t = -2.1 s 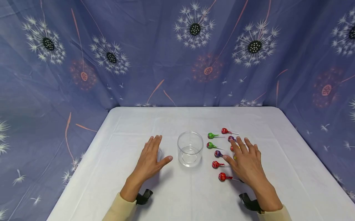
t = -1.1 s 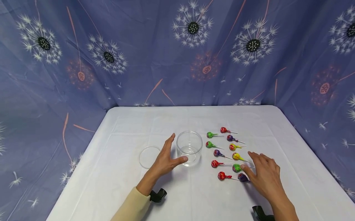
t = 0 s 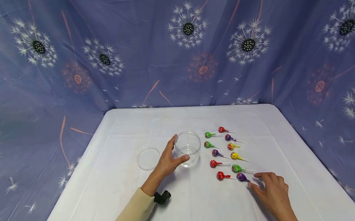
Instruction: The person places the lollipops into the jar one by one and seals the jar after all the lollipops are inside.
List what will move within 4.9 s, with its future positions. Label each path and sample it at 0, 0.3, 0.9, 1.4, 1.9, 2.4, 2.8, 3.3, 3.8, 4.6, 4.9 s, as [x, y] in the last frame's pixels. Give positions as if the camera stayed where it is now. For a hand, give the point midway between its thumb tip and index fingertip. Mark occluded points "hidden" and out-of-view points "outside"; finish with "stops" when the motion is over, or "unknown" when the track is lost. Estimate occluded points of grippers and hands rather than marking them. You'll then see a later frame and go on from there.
purple lollipop: [242, 177] [242, 177] [243, 177] [242, 178] [241, 176] [234, 162] [213, 144] [190, 142] [184, 146] [186, 152] [186, 152]
right hand: [257, 182] [257, 185] [258, 187] [258, 185] [258, 181] [251, 163] [229, 143] [198, 137] [187, 140] [185, 142] [200, 140]

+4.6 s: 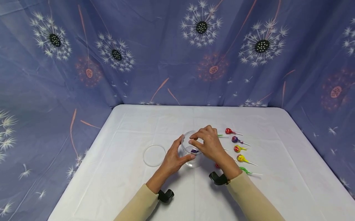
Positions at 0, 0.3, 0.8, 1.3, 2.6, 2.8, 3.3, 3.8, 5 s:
green lollipop: [243, 170] [243, 170] [243, 170] [243, 170] [243, 170] [242, 170] [237, 155] [221, 140] [191, 146]
right hand: [193, 141] [208, 140] [237, 150] [251, 163] [256, 176] [255, 175] [249, 158] [234, 142] [194, 143]

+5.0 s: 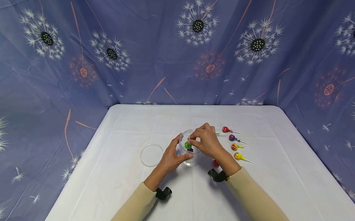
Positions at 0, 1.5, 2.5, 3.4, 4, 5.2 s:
yellow lollipop: [239, 157] [239, 157] [240, 156] [240, 156] [238, 151] [192, 138]
right hand: [192, 142] [237, 145] [250, 160] [251, 161] [251, 151] [201, 135]

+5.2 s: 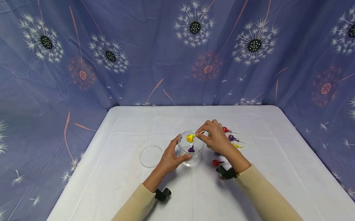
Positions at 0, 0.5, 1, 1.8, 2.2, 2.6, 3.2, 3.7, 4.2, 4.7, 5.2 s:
yellow lollipop: [190, 138] [188, 142] [188, 146] [184, 150] stops
yellow and red lollipop: [234, 147] [234, 147] [234, 147] [234, 147] [234, 147] [234, 147] [234, 147] [236, 148] [236, 145] [231, 138] [220, 134]
right hand: [199, 135] [192, 138] [190, 141] [215, 130] [234, 135] [242, 139] [244, 145] [246, 149] [247, 145] [242, 135] [230, 130]

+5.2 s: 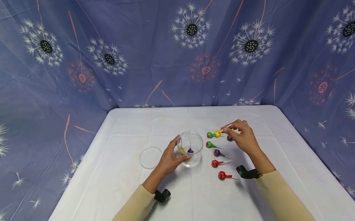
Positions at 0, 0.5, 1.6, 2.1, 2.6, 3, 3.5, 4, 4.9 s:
yellow and red lollipop: [218, 134] [197, 138] [187, 147] [190, 147] stops
right hand: [228, 130] [204, 133] [189, 138] [199, 132] [223, 129] [238, 131] [242, 138] [242, 140] [244, 139]

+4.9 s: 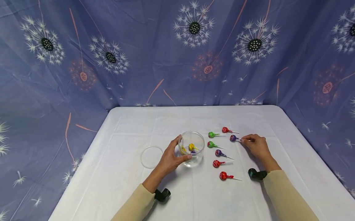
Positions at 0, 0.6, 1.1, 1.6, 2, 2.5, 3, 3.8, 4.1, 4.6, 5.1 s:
purple lollipop: [234, 138] [223, 132] [208, 130] [194, 136] [189, 142] [188, 149] stops
right hand: [246, 140] [235, 131] [220, 126] [204, 132] [194, 138] [190, 141] [202, 131] [237, 124] [239, 127] [237, 130] [237, 133]

